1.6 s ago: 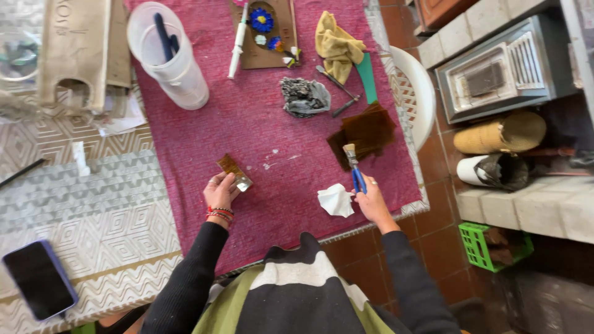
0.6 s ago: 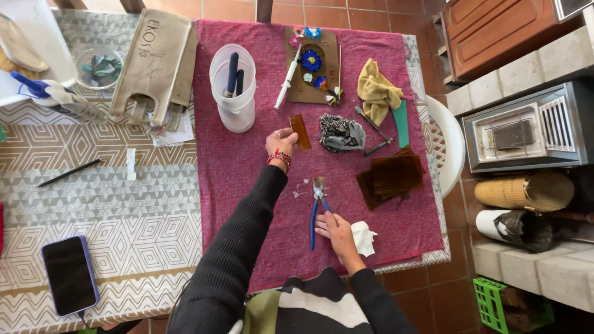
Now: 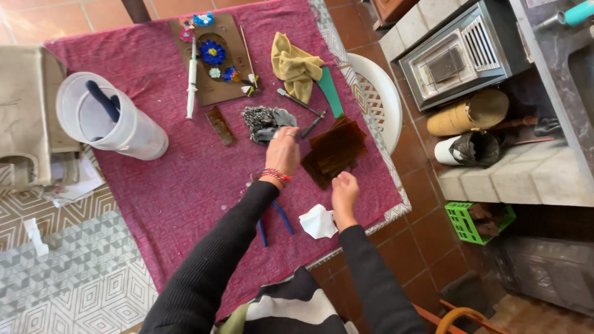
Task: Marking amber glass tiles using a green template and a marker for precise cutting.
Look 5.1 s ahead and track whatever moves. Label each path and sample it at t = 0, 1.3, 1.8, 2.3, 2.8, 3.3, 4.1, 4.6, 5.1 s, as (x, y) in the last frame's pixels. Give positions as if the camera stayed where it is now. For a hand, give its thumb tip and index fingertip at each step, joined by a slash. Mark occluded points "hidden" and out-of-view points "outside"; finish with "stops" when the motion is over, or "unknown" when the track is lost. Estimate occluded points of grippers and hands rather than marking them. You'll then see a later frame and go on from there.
stack of amber glass tiles: (335, 150) (338, 159) (202, 185) (184, 199) (183, 201) (193, 198) (189, 204) (190, 209) (187, 211)
left hand: (293, 144)/(296, 129) (328, 169)/(319, 147) (189, 202)/(177, 190) (181, 211)/(159, 204) (191, 220)/(144, 205) (199, 209)/(173, 196) (193, 216)/(169, 198) (191, 218)/(186, 207) (188, 222)/(182, 210)
right hand: (336, 179)/(342, 171) (341, 166)/(346, 162) (204, 193)/(207, 181) (189, 208)/(191, 185) (189, 218)/(208, 171) (201, 208)/(209, 179) (204, 208)/(206, 192) (335, 168)/(350, 154) (333, 178)/(341, 171)

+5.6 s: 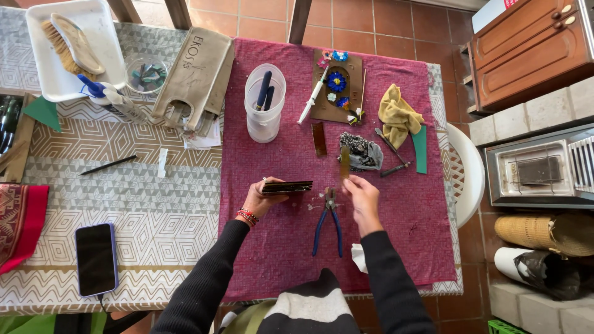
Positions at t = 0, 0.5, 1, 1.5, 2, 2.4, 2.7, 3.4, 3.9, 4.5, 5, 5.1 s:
stack of amber glass tiles: (287, 187) (286, 184) (258, 200) (198, 216) (138, 190) (96, 165) (100, 157) (104, 154) (96, 158) (93, 160) (85, 151) (85, 151)
small amber glass strip: (344, 162) (312, 132) stops
left hand: (286, 198)/(286, 186) (284, 198)/(282, 186) (250, 210)/(249, 198) (180, 228)/(183, 215) (93, 203)/(104, 195) (80, 199)/(76, 183) (74, 216)/(76, 209) outside outside outside outside outside
right hand: (346, 181)/(348, 176) (326, 159)/(330, 149) (272, 214)/(269, 198) (211, 234)/(205, 227) (129, 206)/(129, 203) (75, 178)/(77, 176) (84, 167)/(87, 166) (86, 169)/(108, 160) (77, 173)/(96, 163) (76, 178)/(89, 168) (84, 197)/(88, 185) (109, 204)/(111, 192)

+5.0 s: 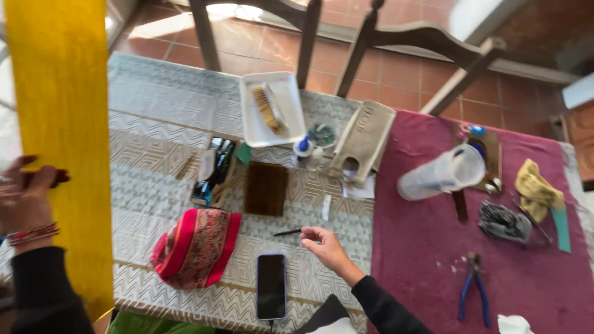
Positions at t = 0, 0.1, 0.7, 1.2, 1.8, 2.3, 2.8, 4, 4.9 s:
blue-handled pliers: (474, 283) (474, 283) (474, 283) (560, 330) outside outside (589, 290) (518, 257) (518, 257)
long amber glass sheet: (63, 148) (97, 136) (510, 209) (587, 313) (505, 299) (515, 304) stops
crumpled white tissue: (513, 325) (513, 325) (513, 325) (526, 329) outside outside (553, 294) (513, 258) (513, 258)
left hand: (50, 170)/(43, 162) (80, 153)/(74, 142) (365, 211)/(370, 192) (530, 288)/(530, 272) (505, 290)/(502, 279) (508, 292)/(507, 283) (510, 297)/(511, 284) (489, 327)/(485, 291) (409, 310)/(403, 260)
right hand: (304, 241)/(302, 231) (327, 253)/(324, 241) (491, 283)/(532, 281) outside outside outside (577, 295)/(578, 294) (522, 245)/(531, 231) (529, 328)/(529, 285)

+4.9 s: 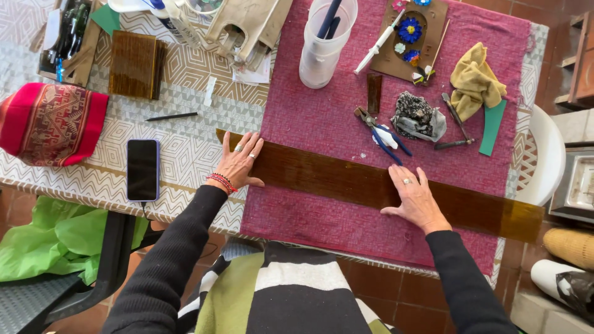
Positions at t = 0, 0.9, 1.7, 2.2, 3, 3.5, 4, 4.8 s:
long amber glass sheet: (371, 186) (389, 217) (401, 218) (418, 203) (407, 194) (410, 186) stops
left hand: (262, 187)/(260, 138) (244, 199)/(254, 195) (267, 200)/(275, 198) (301, 164)/(305, 159) (298, 167)/(302, 155) (315, 193)/(319, 166) (321, 193)/(328, 163) (324, 197)/(330, 164)
right hand: (381, 210)/(391, 166) (412, 225)/(409, 221) (438, 231)/(430, 229) (444, 197)/(442, 192) (421, 176)/(431, 179) (417, 166)/(428, 172) (424, 170)/(437, 177) (488, 149)/(507, 140)

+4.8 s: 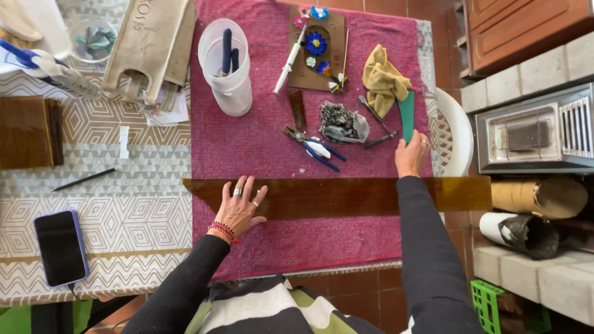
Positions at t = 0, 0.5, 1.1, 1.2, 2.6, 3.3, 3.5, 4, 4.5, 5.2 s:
tapered green template: (407, 115) (404, 115) (408, 131) (360, 145) outside outside outside outside outside outside
left hand: (265, 219)/(263, 185) (260, 219)/(257, 184) (270, 219)/(259, 179) (274, 216)/(254, 176) outside outside outside outside outside (3, 190)/(14, 171)
right hand: (402, 140)/(415, 130) (400, 135)/(410, 138) (397, 161)/(394, 161) (352, 185)/(355, 174) (75, 296)/(59, 275) (68, 299)/(51, 281) (68, 299)/(52, 281) (69, 291)/(52, 273) (74, 292)/(59, 274) (64, 284)/(50, 262)

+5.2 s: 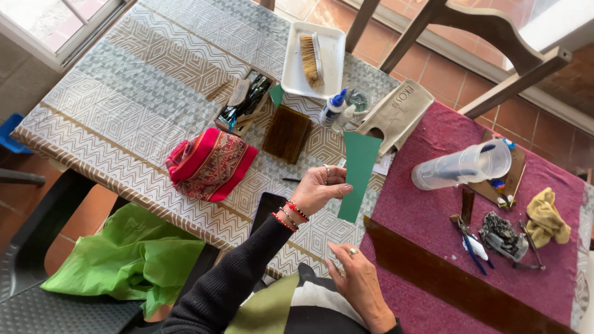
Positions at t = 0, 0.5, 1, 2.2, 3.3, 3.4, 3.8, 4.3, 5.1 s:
tapered green template: (358, 173) (375, 238) (384, 247) (388, 246) (384, 252) stops
gray marker pen: (528, 266) (528, 266) (528, 266) (528, 266) (535, 276) (548, 287) (451, 268) (421, 251) (426, 256)
left hand: (349, 188)/(353, 179) (370, 246)/(371, 241) (377, 254)/(375, 244) (384, 263)/(393, 243) (378, 269)/(391, 247) stops
right hand: (328, 262)/(331, 242) (374, 266)/(370, 260) (382, 273)/(379, 270) (446, 303)/(449, 298) (532, 281)/(538, 284) (535, 282)/(544, 284) (447, 268)/(449, 261) (419, 250)/(420, 247) (431, 258)/(427, 255)

